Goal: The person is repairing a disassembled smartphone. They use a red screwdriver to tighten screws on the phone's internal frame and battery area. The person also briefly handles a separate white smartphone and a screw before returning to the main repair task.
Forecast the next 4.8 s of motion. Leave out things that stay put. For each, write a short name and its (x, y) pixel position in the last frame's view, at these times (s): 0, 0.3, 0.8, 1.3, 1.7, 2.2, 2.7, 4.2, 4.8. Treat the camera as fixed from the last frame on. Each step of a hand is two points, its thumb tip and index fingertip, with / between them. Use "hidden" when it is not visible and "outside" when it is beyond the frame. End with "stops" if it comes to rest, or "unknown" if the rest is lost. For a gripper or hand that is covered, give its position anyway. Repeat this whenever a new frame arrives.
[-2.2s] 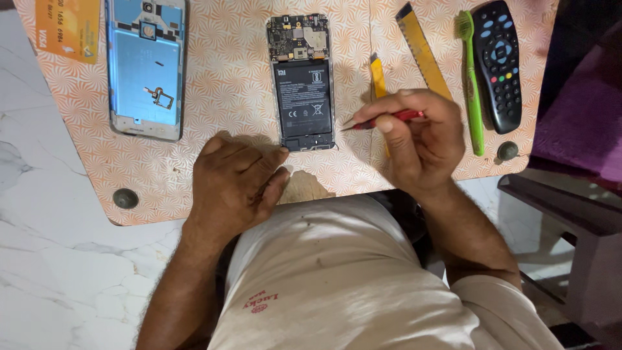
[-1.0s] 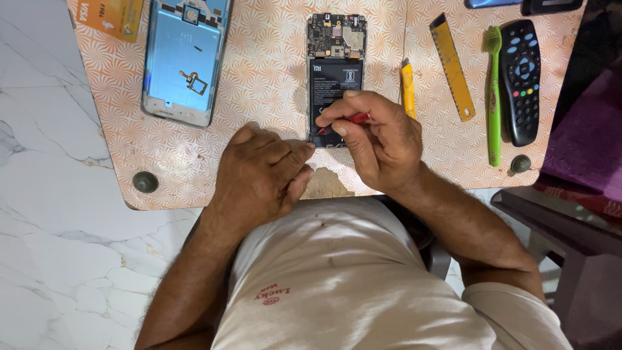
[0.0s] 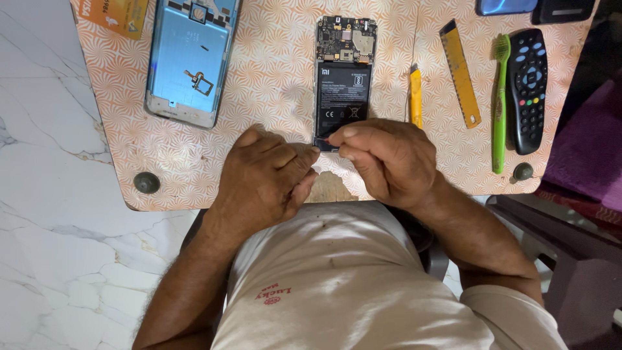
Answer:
red precision screwdriver: (333, 141) (330, 139) (329, 141) (327, 141) (326, 141) (325, 142) (325, 140) hidden (296, 134)
right hand: (346, 144)/(355, 132) (340, 143)/(349, 129) (342, 142)/(352, 129) (324, 147)/(323, 127) (328, 145)/(337, 125) (329, 143)/(339, 128) (330, 144)/(342, 127) (324, 148)/(312, 135) (312, 151)/(303, 129)

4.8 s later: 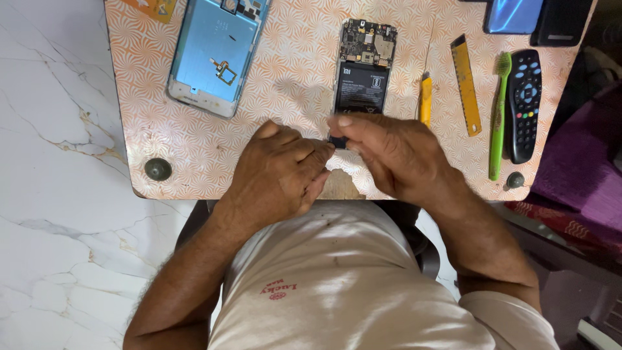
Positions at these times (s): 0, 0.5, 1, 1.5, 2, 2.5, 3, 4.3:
red precision screwdriver: (333, 123) (351, 125) (368, 126) (386, 128) (279, 92) (307, 74) (444, 140) (436, 165)
left hand: (325, 176)/(330, 150) (325, 175)/(329, 152) (325, 173)/(325, 152) (331, 180)/(323, 169) (329, 187)/(320, 183) (323, 181)/(315, 182) (337, 171)/(345, 144) (341, 175)/(364, 136)
right hand: (343, 144)/(346, 118) (343, 141)/(350, 113) (342, 144)/(354, 122) (367, 136)/(394, 93) (278, 97)/(268, 37) (290, 74)/(306, 20) (428, 142)/(454, 118) (422, 166)/(448, 147)

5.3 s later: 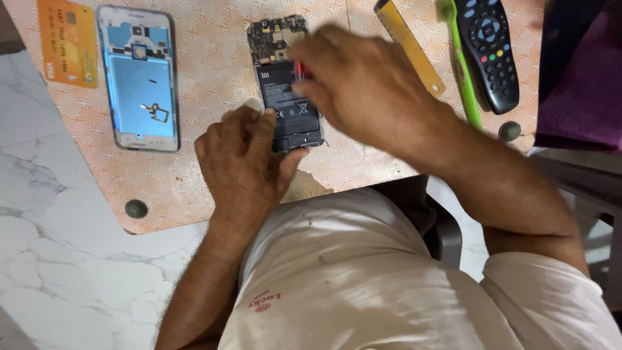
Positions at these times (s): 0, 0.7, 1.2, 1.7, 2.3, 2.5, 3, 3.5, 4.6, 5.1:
red precision screwdriver: (301, 71) (330, 143) (340, 138) (335, 134) (317, 104) (304, 113) (389, 174) (361, 194) (359, 153) (358, 152)
opened smartphone with black battery: (286, 85) (285, 79) (284, 80) (284, 80) (294, 133) (297, 135) (285, 133) (285, 131) (285, 126) (285, 124)
left hand: (308, 149)/(272, 109) (305, 147)/(271, 109) (303, 147)/(270, 112) (303, 149)/(269, 113) (320, 197)/(286, 157) (314, 198)/(306, 169) (298, 200)/(286, 165) (301, 198)/(286, 165) (309, 190)/(290, 161) (311, 189)/(289, 162)
right hand: (299, 91)/(303, 55) (339, 142)/(335, 132) (336, 141)/(335, 127) (335, 129)/(333, 119) (312, 118)/(309, 78) (299, 125)/(296, 86) (343, 188)/(342, 160) (339, 183)/(324, 176) (333, 171)/(334, 163) (333, 173)/(329, 163)

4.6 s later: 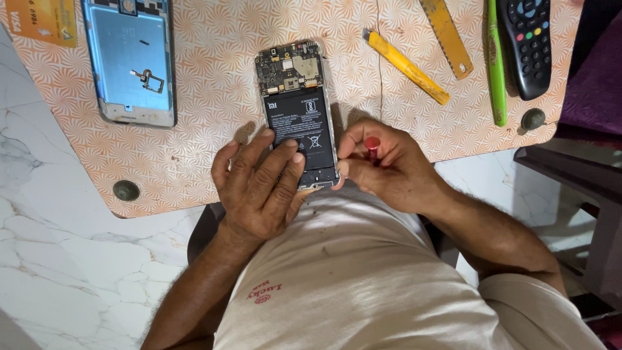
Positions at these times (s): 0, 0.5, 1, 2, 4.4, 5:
red precision screwdriver: (372, 148) (373, 148) (363, 150) (239, 139) (112, 137) (182, 126)
opened smartphone with black battery: (297, 116) (297, 113) (294, 112) (197, 194) stops
left hand: (319, 186)/(300, 154) (320, 184)/(299, 154) (313, 177)/(297, 151) (314, 214)/(289, 225) outside (164, 227)/(113, 216)
right hand: (343, 166)/(344, 158) (344, 169)/(340, 157) (339, 163)/(340, 152) (240, 141)/(228, 125) (126, 142)/(79, 117) (177, 113)/(173, 53)

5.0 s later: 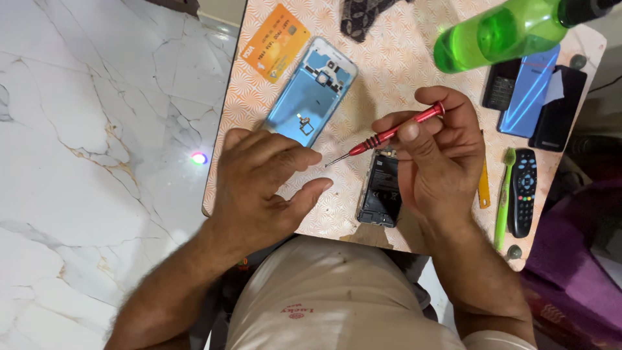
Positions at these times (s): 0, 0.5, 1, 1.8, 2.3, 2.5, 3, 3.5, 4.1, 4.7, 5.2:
red precision screwdriver: (389, 134) (401, 150) (422, 186) (437, 196) (431, 194) (428, 190) (422, 190) (431, 194) (425, 191) (424, 191) (427, 198)
tiny screw: (327, 166) (345, 169) hidden hidden hidden hidden hidden hidden hidden hidden hidden
left hand: (326, 189)/(315, 162) (345, 177)/(342, 171) (358, 178)/(356, 168) (365, 181)/(361, 173) (367, 182)/(361, 175) (368, 182)/(362, 175) (364, 178)/(364, 173) (364, 176)/(364, 171) (367, 181)/(364, 170) (368, 179)/(365, 170) (353, 179)/(356, 151)
right hand: (409, 127)/(420, 101) (423, 143)/(432, 122) (434, 194)/(469, 172) (444, 203)/(480, 185) (438, 198)/(478, 181) (434, 194)/(472, 177) (424, 193)/(463, 178) (434, 198)/(474, 186) (426, 194)/(468, 182) (426, 195)/(464, 182) (429, 205)/(466, 193)

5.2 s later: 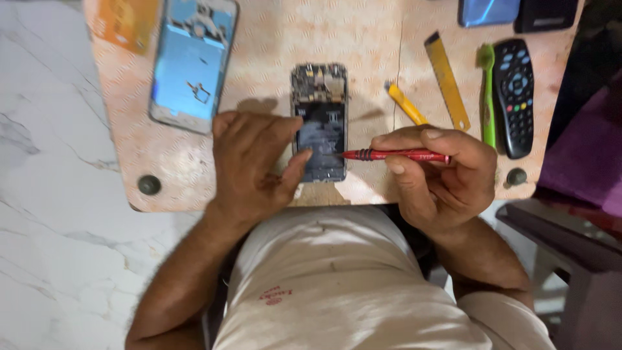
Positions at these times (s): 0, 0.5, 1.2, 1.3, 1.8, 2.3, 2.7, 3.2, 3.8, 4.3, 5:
red precision screwdriver: (391, 155) (386, 180) (385, 178) (385, 178) (386, 176) (388, 173) (389, 173) (388, 173) (389, 173) (387, 173) (356, 185)
left hand: (312, 150)/(298, 121) (327, 182)/(317, 145) stops
right hand: (398, 160)/(436, 136) (390, 186)/(410, 164) (387, 183)/(406, 161) (387, 184)/(407, 162) (394, 179)/(414, 161) (396, 173)/(417, 157) (396, 174)/(417, 157) (395, 174)/(416, 159) (397, 174)/(418, 157) (395, 174)/(415, 158) (356, 201)/(362, 180)

